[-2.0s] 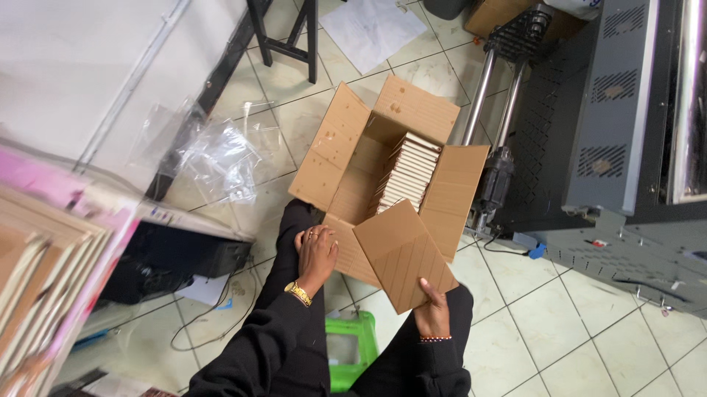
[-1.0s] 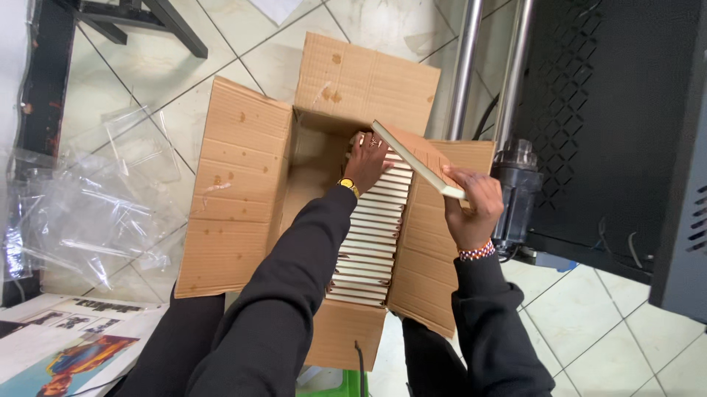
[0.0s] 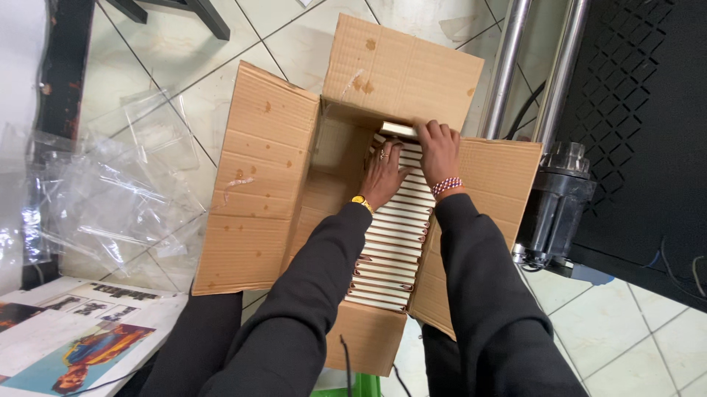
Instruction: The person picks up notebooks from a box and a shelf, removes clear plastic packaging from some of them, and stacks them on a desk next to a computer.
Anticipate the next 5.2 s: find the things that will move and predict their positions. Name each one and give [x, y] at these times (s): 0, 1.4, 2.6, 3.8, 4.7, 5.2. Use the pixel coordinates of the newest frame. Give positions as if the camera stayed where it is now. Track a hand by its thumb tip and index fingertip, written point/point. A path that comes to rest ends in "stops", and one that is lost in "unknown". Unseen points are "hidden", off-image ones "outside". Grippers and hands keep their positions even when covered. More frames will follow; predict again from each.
tan notebook: [407, 132] [415, 138] [366, 258] stops
open cardboard box: [362, 207] [362, 207] [365, 225] [376, 202] [357, 279] [343, 309]
left hand: [409, 171]/[404, 146] [376, 161]/[371, 152] [308, 346]/[294, 302] outside outside outside
right hand: [425, 140]/[416, 128] [426, 153]/[433, 141] [366, 320]/[379, 303] [340, 287]/[339, 259] [338, 352]/[336, 347] [328, 393]/[325, 377]

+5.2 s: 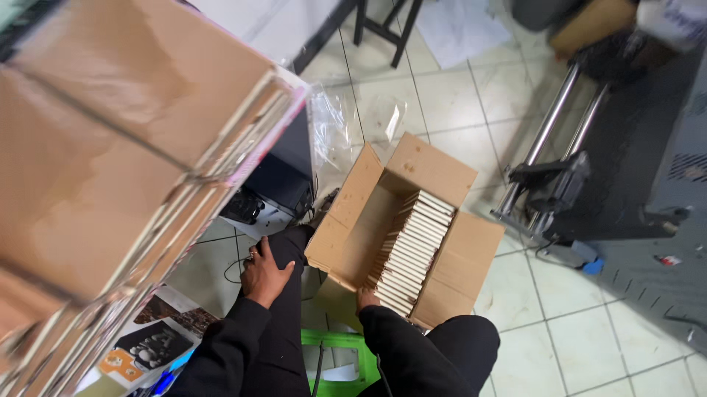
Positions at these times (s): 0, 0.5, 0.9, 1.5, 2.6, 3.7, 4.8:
open cardboard box: [398, 240] [385, 249] [362, 256] stops
left hand: [292, 264]/[263, 239] outside/[267, 345] outside outside outside outside outside
right hand: [362, 304]/[361, 294] [340, 271]/[339, 258] outside outside outside outside [306, 377]/[301, 340]

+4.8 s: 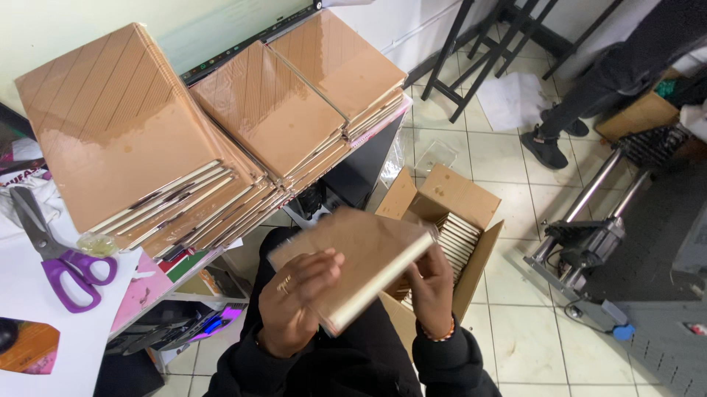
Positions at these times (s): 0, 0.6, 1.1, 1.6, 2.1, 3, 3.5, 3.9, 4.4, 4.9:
tan notebook with ribbon bookmark: [353, 265] [310, 273] [250, 306] [310, 285] [181, 370] [73, 374] [72, 376] [65, 374] [106, 376] [161, 365]
clear plastic sleeve: [353, 265] [310, 273] [250, 306] [310, 285] [181, 370] [82, 373] [81, 374] [62, 382] [106, 376] [161, 365]
left hand: [313, 294]/[337, 272] [216, 319]/[198, 297] [219, 344]/[193, 312] [235, 329]/[228, 293] outside/[167, 372] outside outside outside outside outside
right hand: [404, 256]/[401, 239] [376, 302]/[377, 254] [342, 269]/[344, 269] [436, 262]/[437, 260] [273, 388]/[252, 347] [218, 353]/[220, 364] [208, 363]/[195, 384] [219, 360]/[212, 372] [222, 336]/[225, 332] [257, 338]/[281, 332]

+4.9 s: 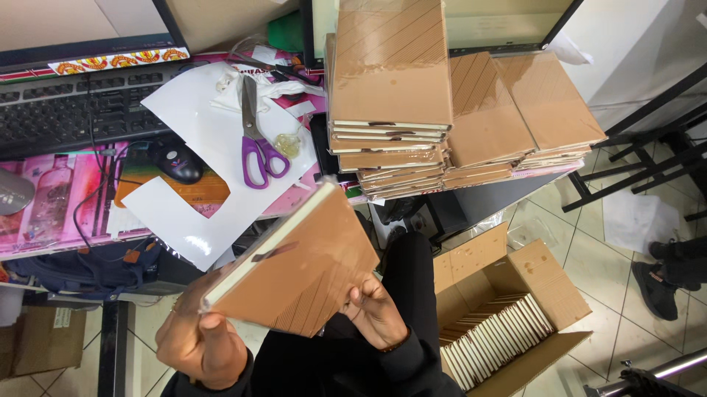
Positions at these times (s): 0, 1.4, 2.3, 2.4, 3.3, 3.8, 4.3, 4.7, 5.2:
tan notebook with ribbon bookmark: [296, 265] [372, 254] [381, 259] [381, 260] [375, 268] [362, 270] [355, 265] [352, 269] [349, 280]
clear plastic sleeve: [296, 265] [372, 254] [381, 259] [381, 260] [375, 268] [362, 270] [355, 265] [352, 269] [349, 278]
left hand: [209, 313]/[216, 275] [342, 299]/[336, 299] [351, 303]/[352, 303] [352, 310]/[353, 303] [324, 267]/[323, 270] [297, 273]/[303, 272] [283, 259]/[281, 249] [256, 254]/[263, 254] [247, 246]/[251, 250]
right hand: [351, 293]/[369, 301] [376, 290]/[366, 290] [374, 290]/[369, 290] [375, 290]/[370, 289] [392, 286]/[388, 285] [392, 291]/[391, 287] [406, 297]/[404, 297] [411, 303]/[423, 319] [422, 315]/[420, 321]

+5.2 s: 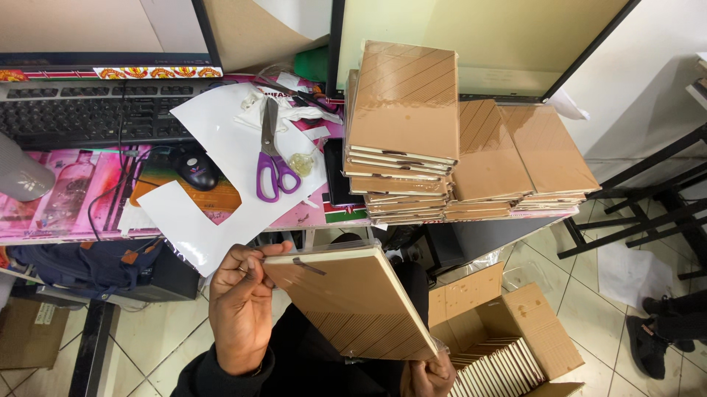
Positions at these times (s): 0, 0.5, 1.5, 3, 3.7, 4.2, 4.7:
tan notebook with ribbon bookmark: [348, 303] [318, 319] [324, 347] [302, 334] [361, 276] [381, 292] [462, 301]
clear plastic sleeve: [348, 301] [312, 316] [316, 338] [301, 330] [346, 268] [310, 262] [183, 181]
left hand: [254, 257]/[258, 262] [247, 278]/[290, 248] [273, 262]/[271, 274] [208, 262]/[215, 266] [255, 295]/[256, 290] [183, 278]/[196, 280] [118, 235]/[121, 233]
right hand: [416, 347]/[413, 354] [386, 334]/[376, 326] [399, 340]/[391, 334] [386, 329]/[379, 297] [429, 316]/[433, 284] [447, 332]/[449, 307] [514, 341]/[522, 312]

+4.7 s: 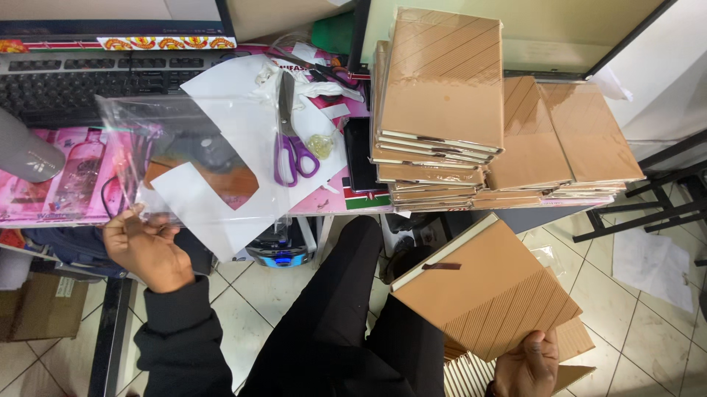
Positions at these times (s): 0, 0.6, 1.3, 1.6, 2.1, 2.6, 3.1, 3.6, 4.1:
tan notebook with ribbon bookmark: [486, 289] [484, 294] [564, 376] [464, 343] [406, 343] [412, 343] [463, 333] hidden hidden
clear plastic sleeve: [199, 160] [215, 128] hidden hidden hidden hidden hidden [246, 127] [246, 127]
plastic-wrapped tan notebook: [442, 78] [442, 78] [442, 78] [442, 78] [442, 78] [442, 78] [442, 78] [442, 78] [444, 104]
left hand: [135, 215]/[138, 213] [173, 161]/[169, 161] [379, 256]/[371, 246] [407, 265]/[401, 254] [406, 262]/[404, 252] [405, 260]/[403, 249] [399, 260]/[395, 248] [353, 273]/[348, 266] [341, 277]/[347, 275]
right hand: [538, 331]/[547, 302] [537, 342]/[541, 318] outside [475, 372]/[482, 357] [408, 354]/[411, 341] [405, 361]/[425, 345] [502, 315]/[510, 312] [442, 198]/[475, 169] [436, 158]/[429, 148]

